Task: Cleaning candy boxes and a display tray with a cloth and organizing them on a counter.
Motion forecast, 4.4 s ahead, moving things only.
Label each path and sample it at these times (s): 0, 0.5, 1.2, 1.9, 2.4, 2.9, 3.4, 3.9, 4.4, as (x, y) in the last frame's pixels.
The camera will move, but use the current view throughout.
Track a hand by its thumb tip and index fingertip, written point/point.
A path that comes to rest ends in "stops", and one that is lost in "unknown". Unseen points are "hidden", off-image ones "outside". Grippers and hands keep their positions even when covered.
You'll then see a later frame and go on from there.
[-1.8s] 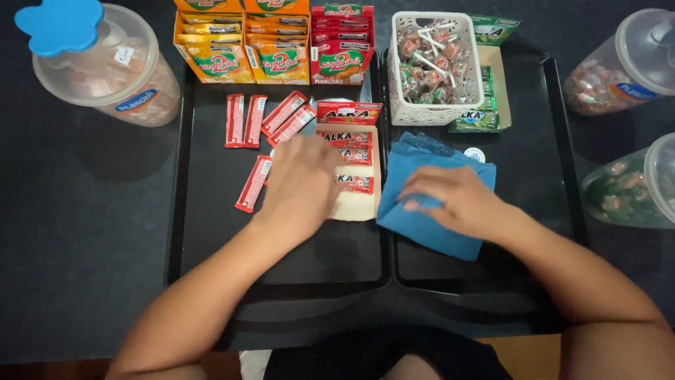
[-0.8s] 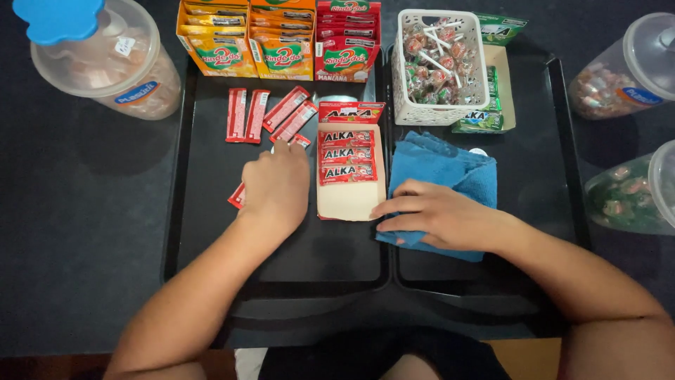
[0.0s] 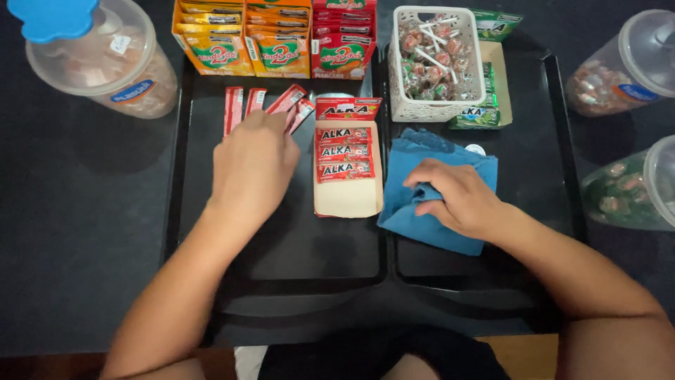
red Alka candy pack: (345, 181) (393, 216) (404, 189) (388, 200) (392, 207) (349, 177) (348, 196) (347, 186) (345, 186)
red Alka candy pack: (251, 177) (251, 177) (251, 177) (251, 177) (251, 177) (251, 177) (251, 177) (251, 177) (271, 172)
left hand: (282, 141)/(280, 132) (390, 220)/(390, 225) (381, 207)/(379, 204) (392, 211)/(385, 203) (385, 213)/(372, 218) (341, 174)/(330, 179) (335, 204)/(337, 189) (341, 190)/(340, 190) (259, 172)/(260, 169)
right hand: (414, 210)/(406, 182) (389, 236)/(397, 185) (446, 168)/(450, 177) (398, 206)/(395, 194) (393, 218)/(403, 212) (432, 170)/(437, 187) (400, 224)/(381, 209) (397, 227)/(386, 218) (410, 202)/(401, 189)

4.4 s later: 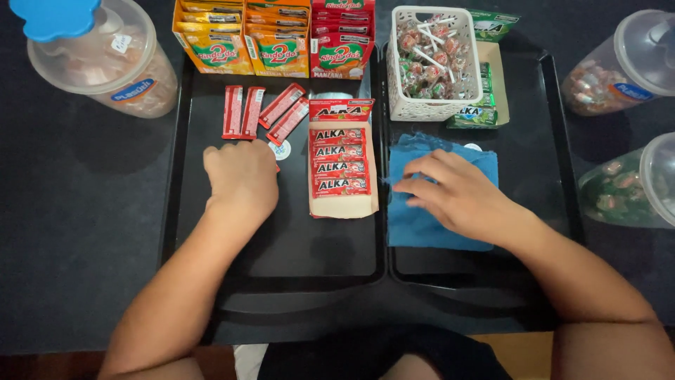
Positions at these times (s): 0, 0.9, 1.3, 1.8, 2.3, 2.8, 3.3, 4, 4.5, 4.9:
red Alka candy pack: (269, 169) (391, 210) (389, 214) (390, 193) (347, 201) (347, 203) stops
red Alka candy pack: (288, 121) (288, 121) (288, 121) (288, 121) (288, 121) (288, 121) (288, 121) (346, 163) (385, 191) (387, 220)
left hand: (257, 171)/(258, 169) (392, 215)/(386, 208) (388, 218)/(378, 222) (355, 193)/(353, 195) (321, 189)/(311, 203) (322, 210)/(316, 201) (286, 164)/(286, 163) (264, 129)/(259, 137) (359, 199)/(354, 201) (374, 213)/(383, 214)
right hand: (407, 200)/(398, 187) (386, 218)/(383, 197) (381, 234)/(393, 216) (408, 207)/(419, 201) (426, 171)/(429, 186) (387, 221)/(373, 207) (387, 220)/(371, 210) (399, 207)/(404, 200) (449, 191)/(447, 180) (389, 222)/(391, 205)

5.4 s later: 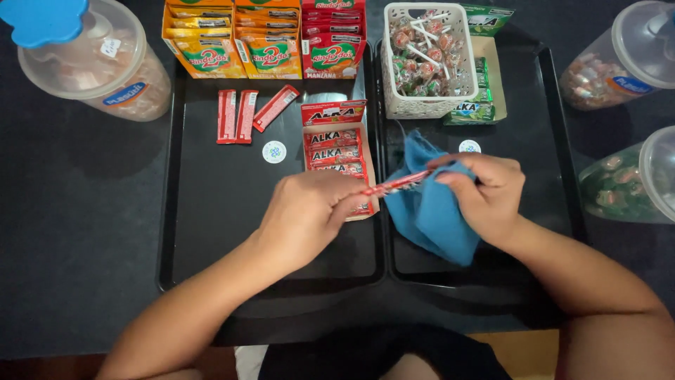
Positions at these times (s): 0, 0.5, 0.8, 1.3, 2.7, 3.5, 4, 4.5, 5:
red Alka candy pack: (399, 183) (390, 182) (393, 205) (385, 215) (334, 137) stops
red Alka candy pack: (275, 108) (275, 108) (275, 108) (275, 108) (275, 108) (310, 116) (350, 168) (389, 219) (391, 204)
left hand: (364, 196)/(369, 193) (379, 208)/(375, 203) (373, 221)/(369, 220) (386, 220)/(390, 214) (305, 114)/(298, 123) (289, 139)/(294, 124) (378, 225)/(385, 228) (363, 217)/(378, 224) (364, 198)/(371, 205)
right hand: (431, 176)/(433, 169) (439, 167)/(414, 171) (384, 214)/(383, 202) (386, 223)/(403, 215) (382, 219)/(362, 203) (426, 192)/(398, 171) (396, 223)/(374, 192) (394, 227)/(422, 216) (402, 209)/(402, 197)

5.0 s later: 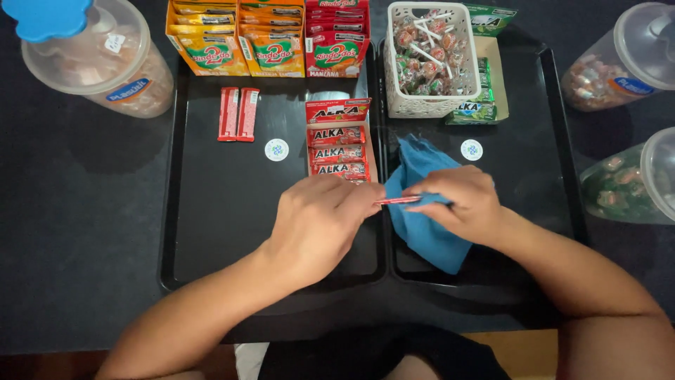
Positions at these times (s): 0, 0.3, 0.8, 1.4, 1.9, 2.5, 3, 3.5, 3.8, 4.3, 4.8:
blue cleaning cloth: (430, 206) (438, 202) (438, 202) (437, 203) (439, 203) (435, 201) (439, 195) (437, 188) (439, 196) (422, 204) (428, 199)
red Alka candy pack: (397, 201) (404, 210) (386, 209) (345, 147) (342, 152) stops
red Alka candy pack: (248, 114) (248, 114) (248, 114) (248, 114) (248, 114) (260, 106) (274, 101) (416, 206) (405, 211) (413, 177) (396, 202)
red Alka candy pack: (228, 114) (228, 114) (228, 114) (228, 114) (228, 114) (238, 107) (238, 115) (238, 124) stops
left hand: (369, 195)/(375, 202) (390, 235)/(381, 229) (394, 229)/(396, 199) (327, 150)/(323, 147) (324, 148)/(321, 152) (249, 130)/(249, 132) (240, 122)/(246, 101) (375, 223)/(384, 213) (370, 225)/(378, 228) (375, 195)/(373, 191) (387, 218)/(385, 220)
right hand: (405, 207)/(405, 195) (397, 224)/(389, 191) (394, 215)/(390, 200) (410, 178)/(424, 198) (406, 181)/(406, 190) (431, 186)/(408, 197) (430, 179)/(400, 192) (407, 225)/(396, 217) (388, 226)/(386, 205) (406, 212)/(408, 172) (386, 221)/(378, 184)

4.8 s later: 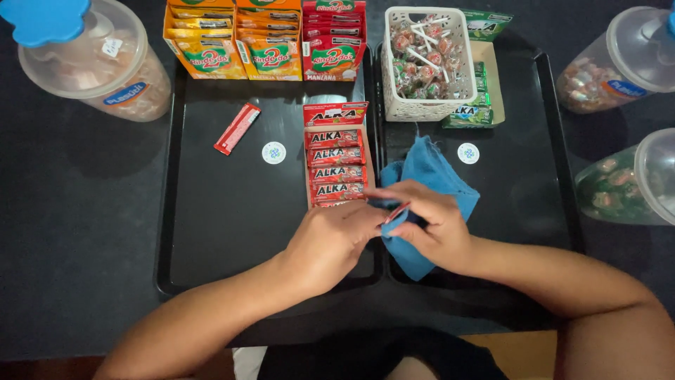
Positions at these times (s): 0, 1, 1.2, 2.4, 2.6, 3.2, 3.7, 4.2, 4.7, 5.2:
blue cleaning cloth: (426, 203) (431, 203) (441, 204) (444, 197) (442, 197) (443, 197) (444, 197) (440, 197) (432, 189) (418, 208)
red Alka candy pack: (394, 214) (383, 242) (372, 213) (336, 173) stops
red Alka candy pack: (237, 128) (237, 128) (237, 128) (237, 128) (237, 128) (237, 128) (237, 128) (241, 116) (373, 189) (393, 222)
left hand: (385, 222)/(383, 224) (370, 247)/(362, 256) (346, 209)/(351, 222) (328, 201)/(337, 189) (320, 201)/(335, 183) (317, 199)/(335, 170) (326, 202)/(336, 169) (220, 138)/(220, 140) (324, 215)/(322, 216) (365, 230)/(381, 234)
right hand: (384, 225)/(376, 188) (394, 256)/(412, 245) (399, 215)/(431, 219) (387, 188)/(414, 202) (385, 189)/(411, 204) (386, 191)/(411, 204) (388, 191)/(413, 201) (414, 184)/(423, 183) (485, 175)/(463, 149) (392, 230)/(419, 217)

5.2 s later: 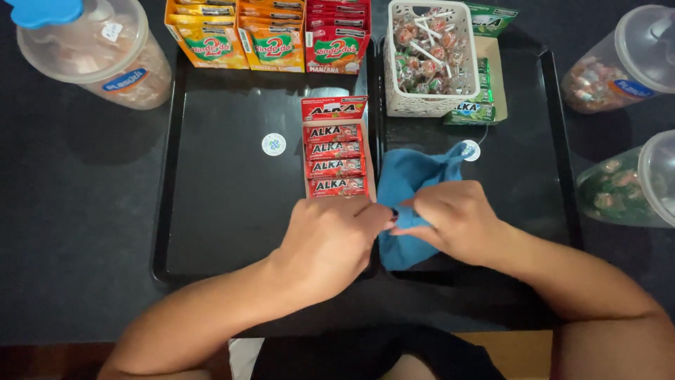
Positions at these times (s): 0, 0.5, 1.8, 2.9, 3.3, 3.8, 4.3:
blue cleaning cloth: (418, 203) (418, 202) (436, 196) (443, 197) stops
red Alka display box: (337, 156) (337, 156) (337, 156) (338, 160) (336, 159) (334, 158) (459, 77)
red Alka candy pack: (342, 204) (342, 204) (342, 204) (339, 206) (338, 206) (340, 206) (455, 153)
red Alka candy pack: (332, 132) (332, 132) (332, 132) (332, 134) (331, 132) (327, 132) (447, 37)
red Alka candy pack: (334, 149) (334, 149) (334, 149) (335, 150) (333, 148) (332, 149) (450, 64)
red Alka candy pack: (336, 166) (336, 166) hidden (336, 166) (335, 164) (336, 164) (452, 90)
red Alka candy pack: (392, 215) (420, 181) (344, 163) (339, 184) (337, 182) (338, 181) (454, 118)
left hand: (364, 224)/(380, 227) (387, 195)/(390, 196) (328, 175)/(341, 170) (323, 187)/(319, 168) (308, 180)/(299, 162) (303, 186)/(308, 162) (336, 230)/(378, 199)
right hand: (391, 225)/(419, 212) (440, 190)/(399, 160) (403, 197)/(406, 167) (367, 225)/(364, 209) (363, 210)/(358, 203) (359, 208)/(371, 208) (499, 174)/(502, 172)

